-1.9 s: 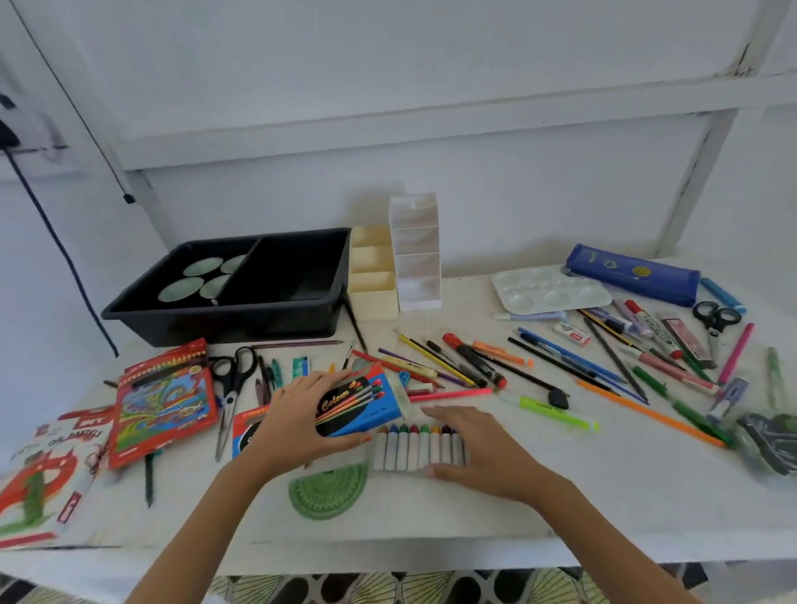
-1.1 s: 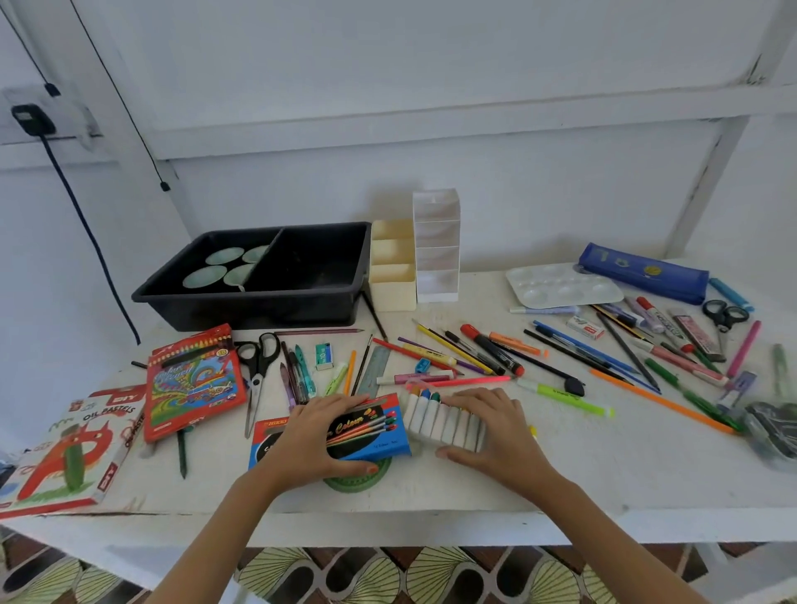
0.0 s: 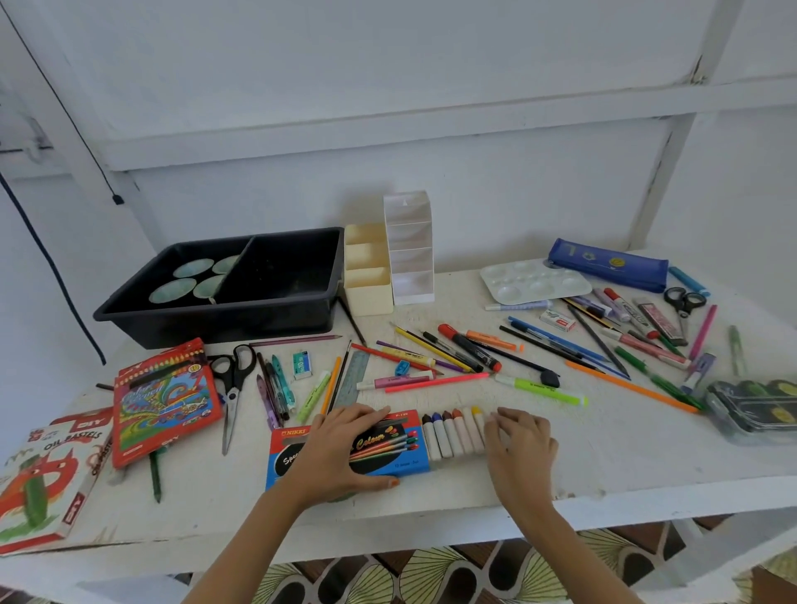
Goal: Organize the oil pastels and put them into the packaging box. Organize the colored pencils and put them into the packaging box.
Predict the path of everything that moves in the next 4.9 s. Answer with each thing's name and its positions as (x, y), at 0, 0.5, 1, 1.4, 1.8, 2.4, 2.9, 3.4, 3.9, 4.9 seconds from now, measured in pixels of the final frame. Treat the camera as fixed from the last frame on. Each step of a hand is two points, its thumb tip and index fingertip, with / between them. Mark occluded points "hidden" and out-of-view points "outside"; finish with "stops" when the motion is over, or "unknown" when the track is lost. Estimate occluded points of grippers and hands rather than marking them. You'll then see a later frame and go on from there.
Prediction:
blue water colour box: (349, 452) (379, 455) (402, 439) (401, 442) (404, 442) (486, 455) (521, 449) (615, 429) (639, 428) (641, 429)
left hand: (398, 477)/(391, 404) (431, 482)/(417, 405) (453, 473)/(435, 391) (455, 474)/(438, 392) (460, 472)/(442, 391) (545, 467)/(526, 401) (510, 466)/(498, 443) (595, 446)/(586, 443) (616, 445)/(604, 426) (351, 437)/(365, 411)
right hand: (493, 421)/(490, 418) (474, 423)/(461, 413) (495, 422)/(474, 429) (483, 436)/(474, 430) (482, 429)/(476, 424) (540, 467)/(531, 441) (556, 458)/(547, 436) (662, 431)/(677, 403) (701, 433)/(731, 402) (431, 437)/(410, 431)

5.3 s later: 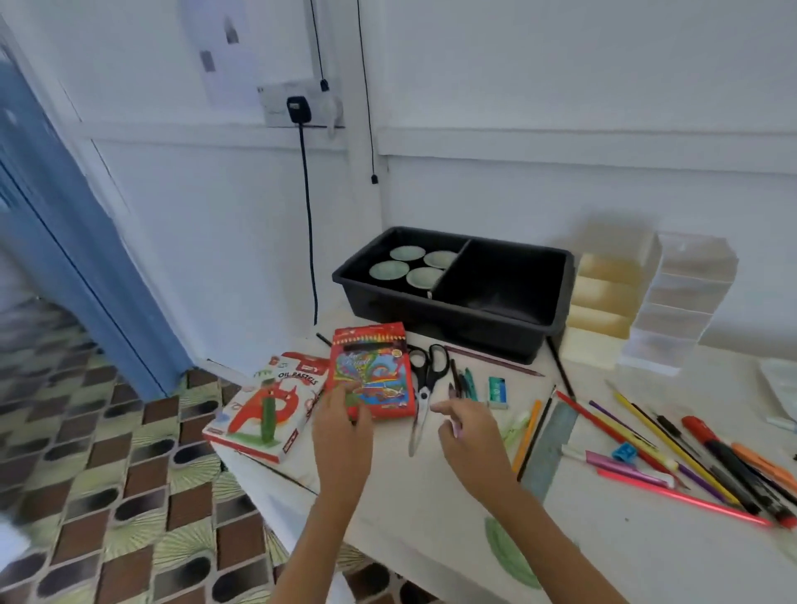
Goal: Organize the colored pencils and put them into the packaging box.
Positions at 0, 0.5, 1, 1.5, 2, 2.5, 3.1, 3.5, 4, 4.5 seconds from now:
red colored pencil box: (371, 372) (373, 375) (449, 410) (657, 562) outside (674, 586) (678, 600) (678, 600) (678, 600) (682, 591)
neon pink colored pencil: (682, 497) (682, 497) (682, 497) (682, 497) (682, 497) (682, 497) (663, 492) (693, 493) outside outside
red colored pencil: (606, 430) (606, 430) (606, 430) (606, 430) (606, 430) (606, 430) (633, 449) (623, 445) (687, 457) (700, 536)
left hand: (360, 399)/(357, 384) (331, 377)/(324, 370) (400, 379)/(401, 377) (613, 486)/(608, 464) outside/(643, 515) (679, 556)/(657, 509) (605, 425)/(607, 421) (580, 441)/(592, 435) (635, 457)/(638, 455) (659, 527)/(664, 524)
right hand: (445, 423)/(429, 408) (409, 390)/(418, 368) (504, 393)/(525, 375) (743, 603)/(789, 579) outside outside (719, 495)/(708, 478) (742, 508)/(731, 499) outside outside

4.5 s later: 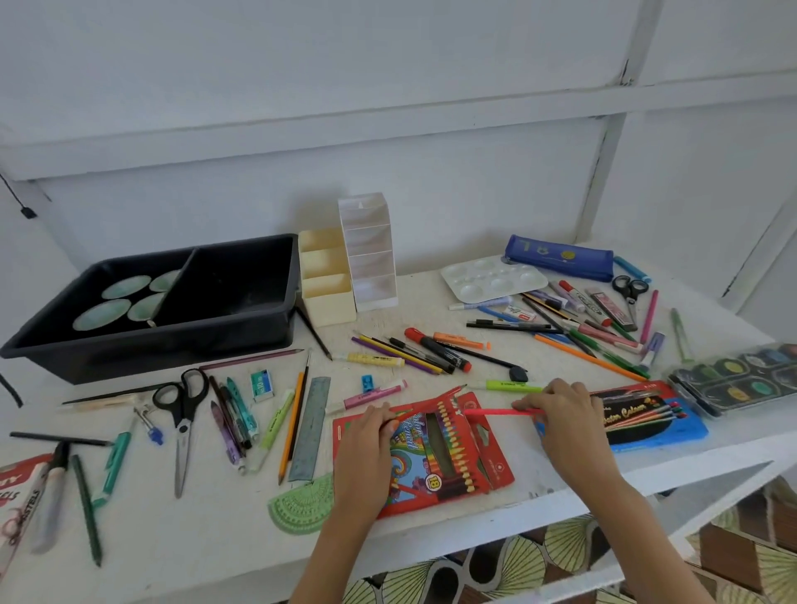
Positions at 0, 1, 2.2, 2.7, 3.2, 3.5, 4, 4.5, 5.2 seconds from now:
red colored pencil: (417, 408) (421, 413) (479, 411) hidden hidden hidden hidden hidden hidden
yellow colored pencil: (398, 352) (398, 352) (398, 352) (398, 352) (398, 352) (398, 352) (398, 352) (405, 356) (492, 346)
purple colored pencil: (395, 356) (395, 356) (395, 356) (395, 356) (395, 356) (395, 356) (392, 354) (386, 365) (394, 399)
left hand: (391, 419)/(397, 415) (390, 423)/(399, 419) (439, 442)/(394, 390) (437, 456)/(392, 392) (436, 455)/(393, 391) (439, 446)/(390, 390) (410, 359)/(421, 342) (407, 401)/(413, 385) (412, 419)/(436, 372)
right hand: (545, 415)/(515, 397) (475, 401)/(458, 376) (494, 402)/(503, 409) (484, 402)/(490, 409) (456, 407)/(457, 399) (453, 417)/(447, 394) (441, 355)/(436, 353) (457, 409)/(452, 396) (550, 340)/(545, 340)

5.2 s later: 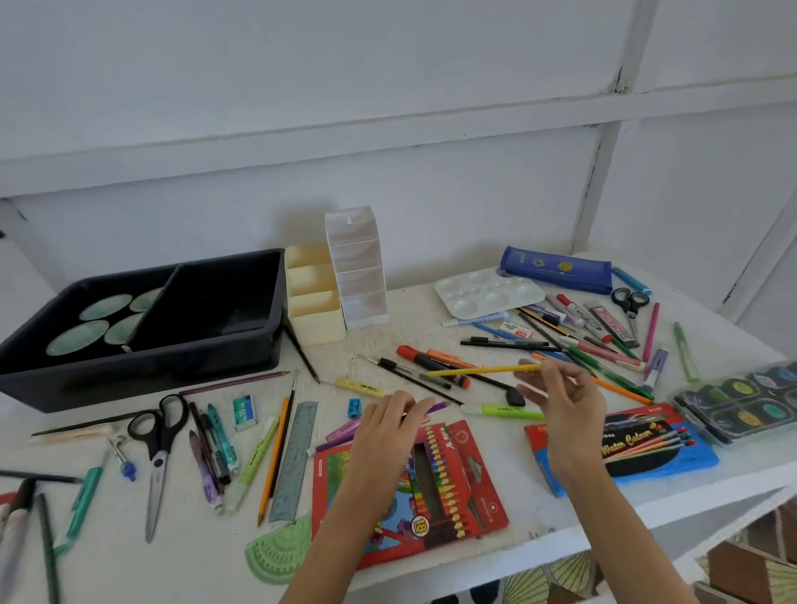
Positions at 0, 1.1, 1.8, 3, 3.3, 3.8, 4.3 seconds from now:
purple colored pencil: (384, 427) (335, 480) (351, 478) (470, 440) hidden hidden hidden
left hand: (402, 448)/(427, 399) (389, 480)/(385, 449) (411, 509)/(408, 451) (417, 483)/(378, 423) (415, 485)/(380, 423) (421, 483)/(385, 425) (420, 480)/(382, 419)
right hand: (548, 363)/(542, 363) (456, 430)/(455, 423) (415, 464)/(414, 455) (500, 430)/(517, 425) (462, 422)/(479, 424) (446, 424)/(444, 425) (454, 419)/(447, 411)

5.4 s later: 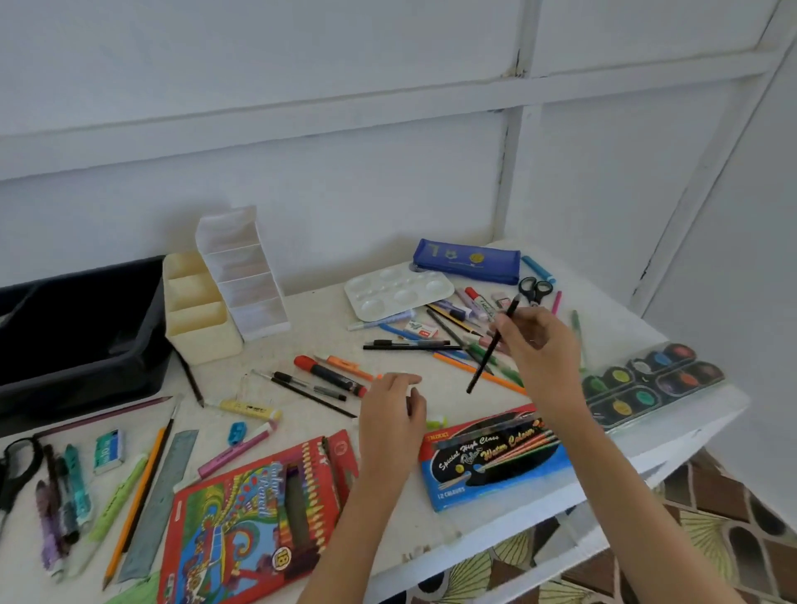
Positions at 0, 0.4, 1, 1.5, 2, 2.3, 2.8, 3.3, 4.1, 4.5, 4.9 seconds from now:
red colored pencil box: (255, 523) (255, 523) (255, 523) (255, 523) (260, 532) (256, 533) (263, 530) (248, 543) (260, 534) stops
black colored pencil: (493, 345) (575, 362) (496, 403) (396, 444) (354, 445) (334, 454) hidden hidden hidden hidden hidden
bright orange colored pencil: (481, 374) (492, 379) (425, 379) (248, 483) (231, 508) (231, 512) (235, 508) (325, 472) (343, 467) hidden hidden
left hand: (414, 387)/(418, 375) (493, 377)/(511, 364) (427, 423)/(452, 383) (280, 534)/(273, 480) (243, 505)/(243, 446) (241, 506)/(246, 447) (246, 518)/(251, 457) (280, 492)/(294, 459) (269, 520)/(248, 453) (275, 524)/(251, 455) (277, 522)/(248, 455)
right hand: (497, 316)/(498, 316) (601, 314)/(624, 292) (514, 365)/(535, 339) (425, 411)/(447, 390) (344, 438)/(377, 429) (334, 446)/(349, 438) (344, 453)/(338, 439) (353, 439)/(377, 421) (349, 457)/(371, 449) (342, 461)/(356, 451) (321, 467)/(326, 475)

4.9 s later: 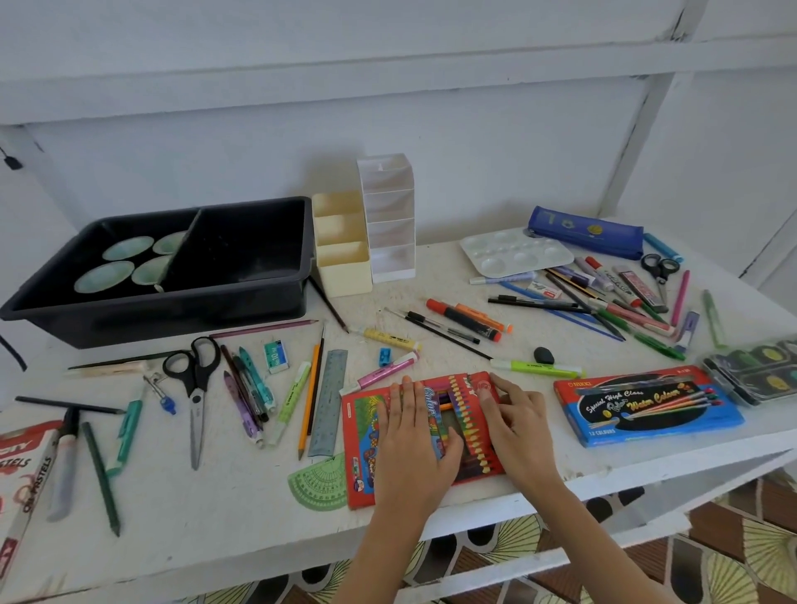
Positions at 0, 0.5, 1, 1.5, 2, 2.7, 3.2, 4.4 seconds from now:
yellow-orange colored pencil: (309, 400) (309, 400) (305, 393) (248, 374) (286, 349) (392, 395) (403, 415) (399, 422)
dark brown colored pencil: (329, 304) (329, 304) (329, 304) (330, 308) (349, 308) (544, 374) (532, 388) hidden
left hand: (454, 426)/(413, 371) (336, 410)/(334, 399) (296, 425)/(292, 412) (236, 386)/(216, 369) (256, 346)/(244, 329) (466, 376)/(476, 356) (446, 426)/(433, 395) (428, 426)/(428, 419)
right hand: (480, 391)/(474, 401) (455, 373)/(446, 355) (356, 369)/(336, 366) (343, 320)/(353, 321) (374, 302)/(376, 300) (603, 335)/(610, 330) (570, 361)/(581, 356) (476, 401)/(474, 389)

